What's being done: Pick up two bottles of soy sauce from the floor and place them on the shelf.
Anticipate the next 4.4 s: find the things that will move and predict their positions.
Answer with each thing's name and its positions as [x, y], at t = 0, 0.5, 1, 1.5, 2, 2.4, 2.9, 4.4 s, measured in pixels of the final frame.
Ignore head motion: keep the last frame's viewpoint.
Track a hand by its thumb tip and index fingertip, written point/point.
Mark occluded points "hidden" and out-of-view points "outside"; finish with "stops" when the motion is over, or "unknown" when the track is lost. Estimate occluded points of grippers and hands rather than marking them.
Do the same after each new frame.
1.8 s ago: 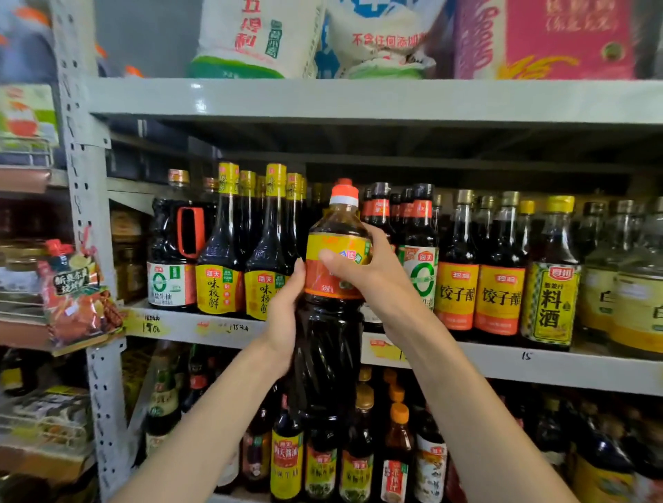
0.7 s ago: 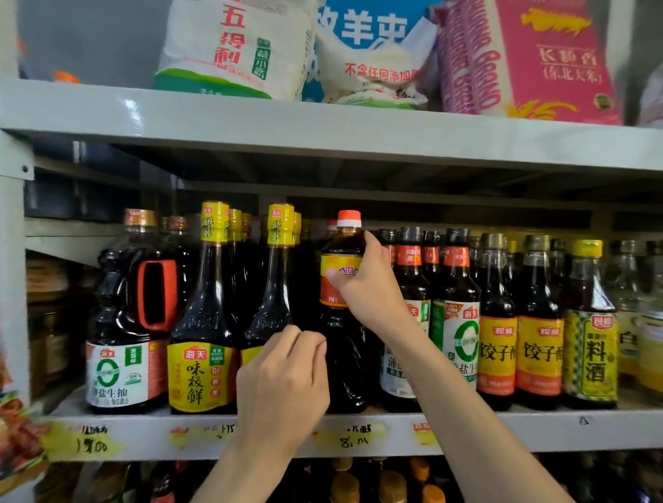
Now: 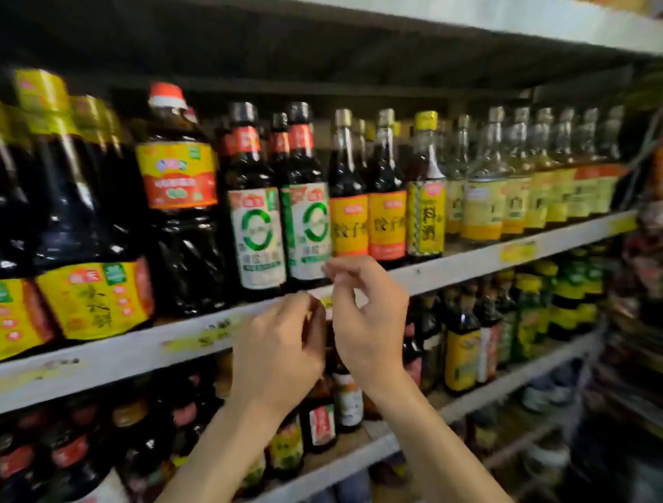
left hand: [320, 311]/[315, 319] outside outside outside outside outside outside outside
right hand: [342, 274]/[326, 264] outside outside outside outside outside outside outside

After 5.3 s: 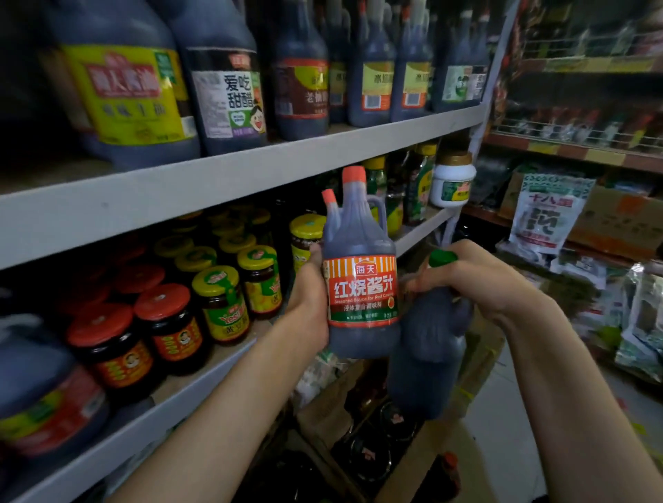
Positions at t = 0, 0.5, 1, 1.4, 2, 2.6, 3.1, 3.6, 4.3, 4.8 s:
braising sauce jug with striped red label: [359, 273] [249, 289] [86, 297] [10, 301] outside outside outside outside outside outside
green-capped vinegar jug with green-white label: [430, 345] [321, 364] [127, 374] [77, 415] [54, 414] outside outside outside outside [49, 249]
left hand: [320, 246]/[359, 262] [192, 248]/[229, 254] outside outside outside unknown
right hand: [410, 288]/[415, 287] [291, 295]/[299, 290] [9, 332]/[126, 307] [10, 320]/[60, 308] outside/[9, 311] unknown

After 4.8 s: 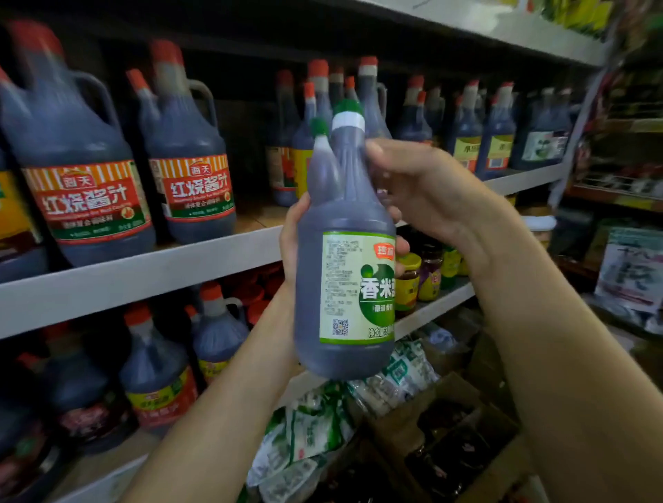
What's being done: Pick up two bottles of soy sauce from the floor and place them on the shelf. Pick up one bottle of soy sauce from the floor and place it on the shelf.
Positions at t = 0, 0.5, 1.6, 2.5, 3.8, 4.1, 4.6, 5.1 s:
green-capped vinegar jug with green-white label: [345, 257] [398, 236] [529, 243] [605, 155] [529, 134] stops
right hand: [356, 154]/[338, 165] [393, 144]/[400, 155] [538, 155]/[543, 159] [586, 162]/[610, 142] [520, 146]/[540, 126] [531, 155]/[539, 143] outside outside

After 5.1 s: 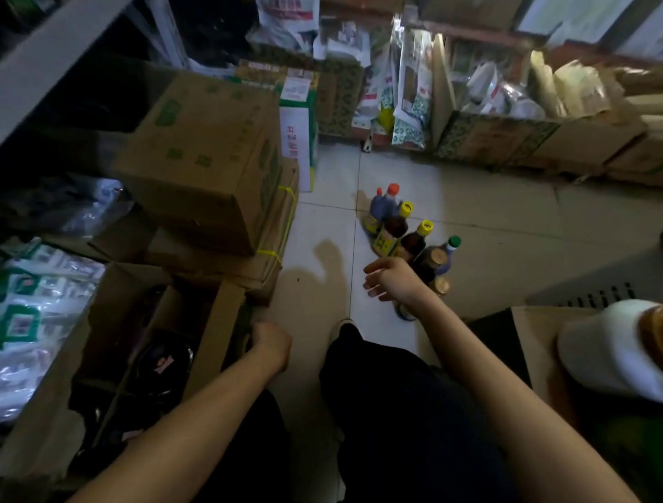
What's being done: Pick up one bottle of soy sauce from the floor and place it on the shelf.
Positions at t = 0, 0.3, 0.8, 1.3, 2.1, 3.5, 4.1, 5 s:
dark soy sauce jug with maroon-yellow label: [246, 341] [262, 321] [328, 279] [315, 92] [269, 38] hidden hidden hidden
left hand: [274, 343]/[272, 338] [277, 334]/[275, 336] [324, 263]/[306, 262] [244, 52]/[288, 93] [193, 77]/[199, 80] unknown
right hand: [375, 280]/[366, 276] [376, 289]/[368, 286] [330, 303]/[326, 258] [324, 44]/[303, 76] outside/[257, 34] unknown

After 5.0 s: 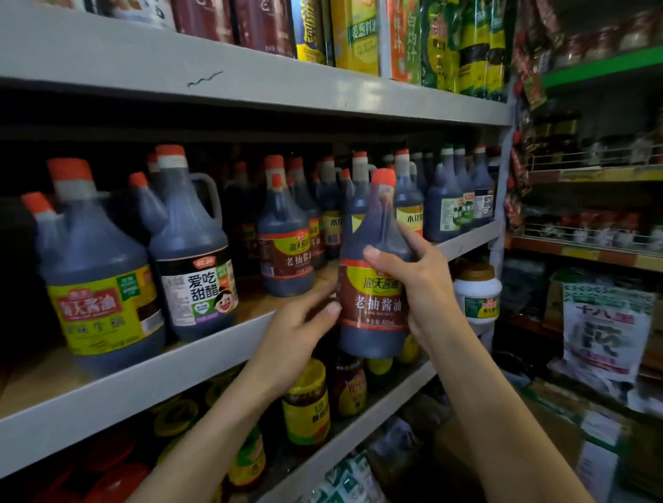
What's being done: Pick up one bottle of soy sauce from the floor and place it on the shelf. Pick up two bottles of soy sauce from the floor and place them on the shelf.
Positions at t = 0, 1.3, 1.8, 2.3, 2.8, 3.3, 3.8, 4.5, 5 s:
dark soy sauce jug with maroon-yellow label: [376, 275] [366, 212] [356, 215] [352, 217] [353, 217] hidden hidden hidden hidden
left hand: [345, 305]/[351, 279] [307, 247]/[306, 248] [286, 278]/[286, 280] [290, 282]/[288, 286] [292, 280]/[288, 284] outside outside outside outside
right hand: [365, 257]/[376, 222] [336, 220]/[337, 192] [331, 237]/[343, 191] [336, 260]/[358, 216] [341, 258]/[354, 235] outside outside outside outside

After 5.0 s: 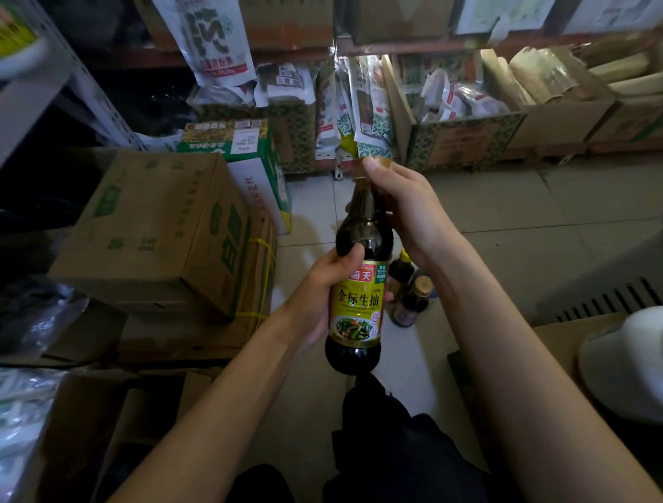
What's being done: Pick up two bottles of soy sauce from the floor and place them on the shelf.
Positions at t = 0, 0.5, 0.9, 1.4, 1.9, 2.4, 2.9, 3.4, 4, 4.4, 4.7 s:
gold-capped soy sauce bottle with yellow-green label: [358, 278] [331, 274] [330, 291] [306, 285] [105, 275] hidden hidden hidden hidden hidden hidden
gold-capped soy sauce bottle with purple label: [412, 301] [412, 301] [406, 306] [375, 271] [286, 124] hidden hidden hidden hidden hidden hidden
left hand: [367, 250]/[384, 258] [349, 258]/[344, 250] [349, 282]/[340, 271] [320, 267]/[323, 259] [55, 231]/[167, 221] unknown
right hand: [362, 162]/[354, 177] [435, 259]/[434, 253] [405, 295]/[418, 278] [392, 226]/[418, 224] unknown

